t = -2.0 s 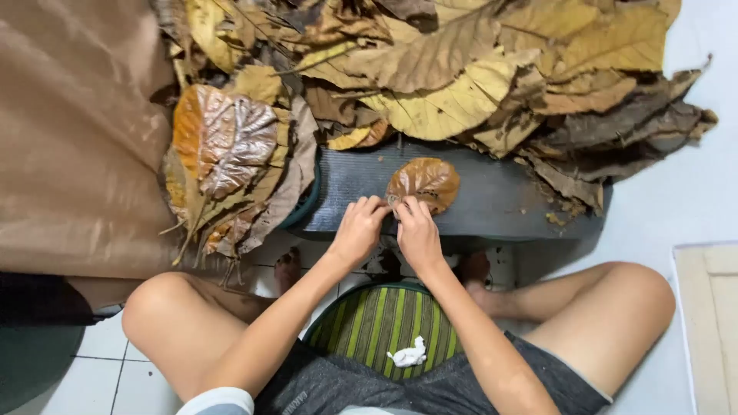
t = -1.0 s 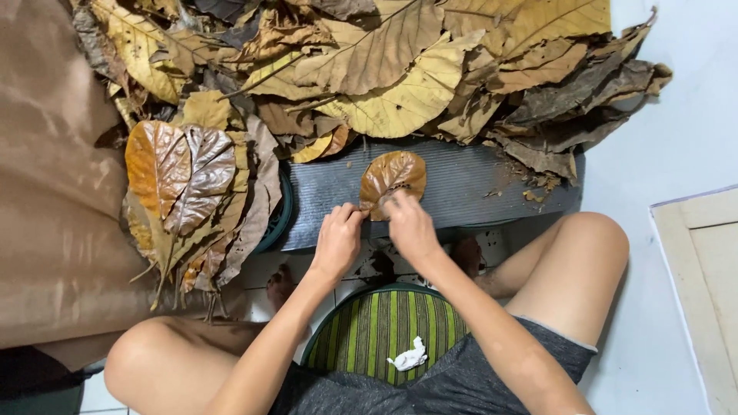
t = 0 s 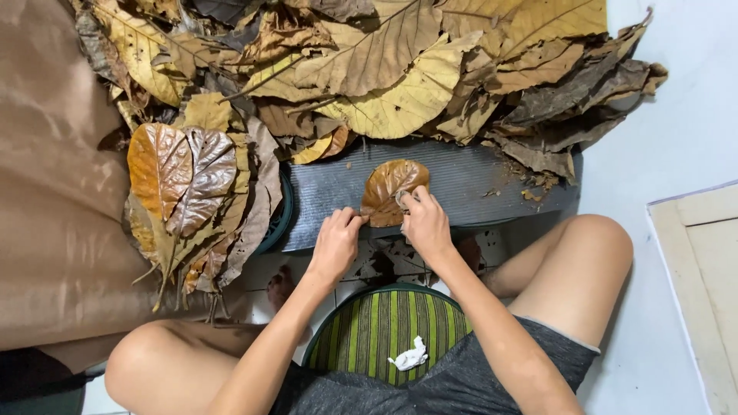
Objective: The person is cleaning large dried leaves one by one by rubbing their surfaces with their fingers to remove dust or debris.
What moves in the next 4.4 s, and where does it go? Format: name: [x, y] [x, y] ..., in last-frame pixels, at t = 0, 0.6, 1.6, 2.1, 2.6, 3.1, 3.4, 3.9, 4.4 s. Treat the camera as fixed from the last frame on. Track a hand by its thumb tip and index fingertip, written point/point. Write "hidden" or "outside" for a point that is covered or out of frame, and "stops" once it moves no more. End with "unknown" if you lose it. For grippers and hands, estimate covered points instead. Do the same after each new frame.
small grey-brown wiping rag: [404, 201] [390, 200] [403, 199] [421, 183] [415, 189] [403, 200] [418, 183] [371, 216] [367, 185]
left hand: [357, 225]/[362, 223] [375, 246]/[373, 226] [373, 249]/[372, 223] [369, 251]/[371, 224] stops
right hand: [410, 216]/[404, 207] [402, 216]/[390, 203] [413, 210]/[403, 205] [429, 194]/[422, 188] [421, 204]/[415, 195] [411, 215]/[403, 207] [426, 197]/[420, 189] [384, 222]/[371, 219] [379, 193]/[371, 190]

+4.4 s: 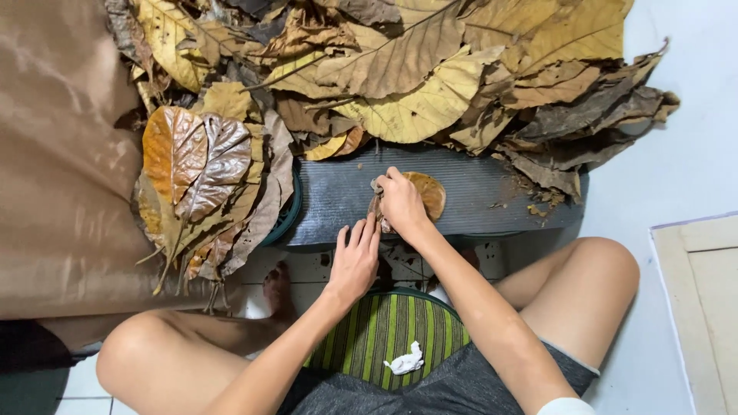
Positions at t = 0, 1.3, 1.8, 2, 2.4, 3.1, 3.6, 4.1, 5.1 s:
small grey-brown wiping rag: [377, 187] [383, 211] [396, 182] [385, 212] [408, 179] [417, 182] [393, 209] [429, 181] [405, 199]
right hand: [389, 196]/[381, 192] [398, 222]/[387, 216] [406, 196]/[396, 187] [400, 225]/[388, 217] [418, 192]/[410, 182] [427, 198]/[419, 187] [404, 224]/[394, 215] [437, 195]/[429, 185] [413, 212]/[404, 204]

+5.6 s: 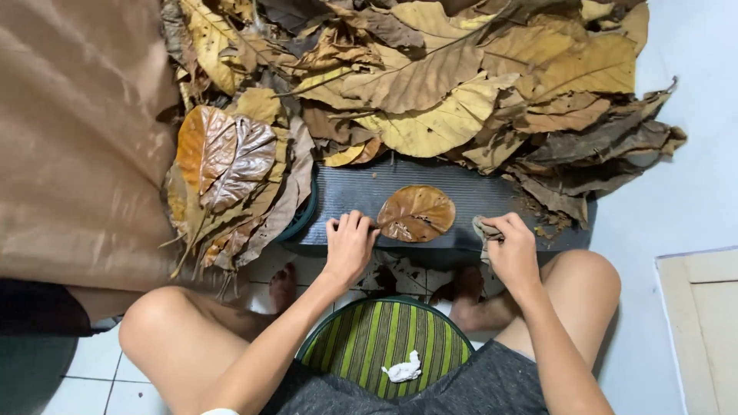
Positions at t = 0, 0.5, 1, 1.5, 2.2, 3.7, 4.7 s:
small grey-brown wiping rag: [485, 233] [496, 221] [392, 230] [420, 229] [431, 225] [434, 213] [419, 211]
left hand: [378, 233]/[370, 229] [381, 224]/[380, 225] [378, 230]/[383, 224] [376, 229]/[382, 223] [394, 244]/[386, 224] [394, 251]/[391, 225] [393, 251]/[392, 225]
right hand: [497, 234]/[483, 224] [504, 220]/[495, 209] [402, 237]/[389, 226] [431, 242]/[423, 234] [436, 236]/[430, 228] [440, 227]/[433, 217] [420, 219]/[416, 217]

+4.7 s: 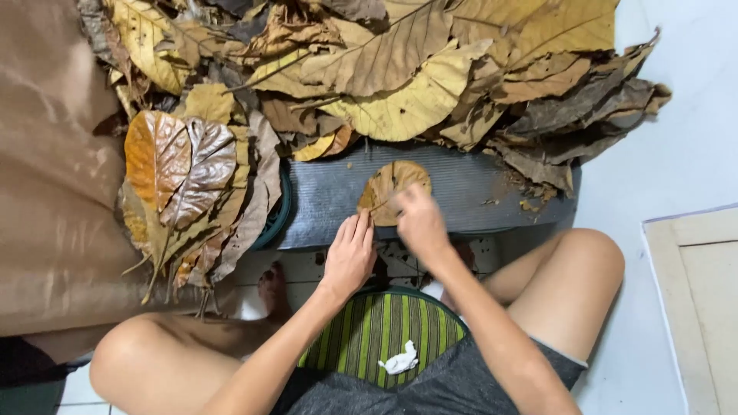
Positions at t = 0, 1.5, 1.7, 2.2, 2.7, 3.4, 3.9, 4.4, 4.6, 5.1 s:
small grey-brown wiping rag: [397, 202] [364, 206] [363, 190] [370, 205] [379, 199] [385, 195] [392, 171] [404, 182] [407, 173] [402, 191]
right hand: [398, 210]/[394, 209] [380, 207]/[366, 204] [376, 196]/[365, 191] [385, 213]/[371, 206] [391, 210]/[376, 201] [398, 208]/[383, 198] [402, 180]/[392, 171] [416, 192]/[403, 182] [417, 181]/[407, 173] [413, 204]/[402, 194]

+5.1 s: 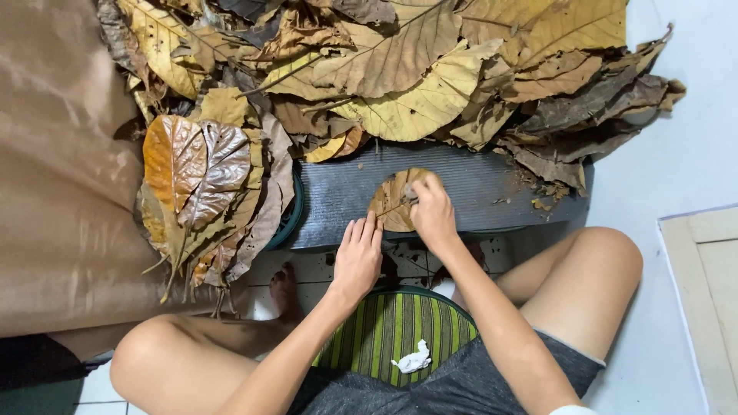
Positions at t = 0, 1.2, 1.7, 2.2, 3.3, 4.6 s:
small round brown leaf: [405, 199] [407, 201] [406, 179] [394, 190] [398, 193] [403, 202]
small grey-brown wiping rag: [412, 190] [468, 207] [488, 187] [458, 198] [388, 230] [424, 206]
left hand: [377, 249]/[379, 222] [366, 230]/[357, 213] [355, 212]/[357, 214] [375, 237]/[379, 226] [376, 245]/[379, 234] [367, 244]/[374, 230]
right hand: [422, 203]/[412, 194] [475, 210]/[466, 198] [495, 187]/[487, 169] [464, 198]/[454, 186] [401, 245]/[387, 234] [432, 208]/[419, 198]

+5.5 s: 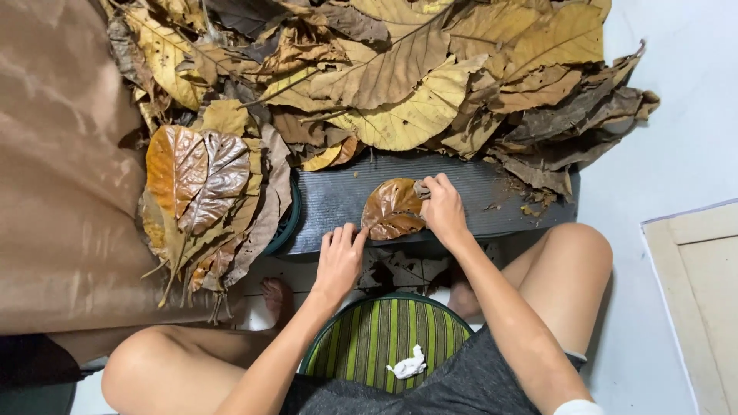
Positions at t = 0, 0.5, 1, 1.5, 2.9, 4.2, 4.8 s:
small grey-brown wiping rag: [422, 189] [421, 191] [414, 198] [417, 192] [378, 200] [377, 212] [393, 183]
left hand: [360, 243]/[365, 230] [372, 260]/[375, 233] [375, 261]/[376, 234] [371, 266]/[374, 233] [376, 261]/[375, 238] stops
right hand: [431, 201]/[421, 190] [429, 207]/[418, 199] [426, 211]/[410, 202] [428, 203]/[418, 193] [391, 207]/[378, 201] [391, 221]/[377, 213] [405, 192]/[393, 186]

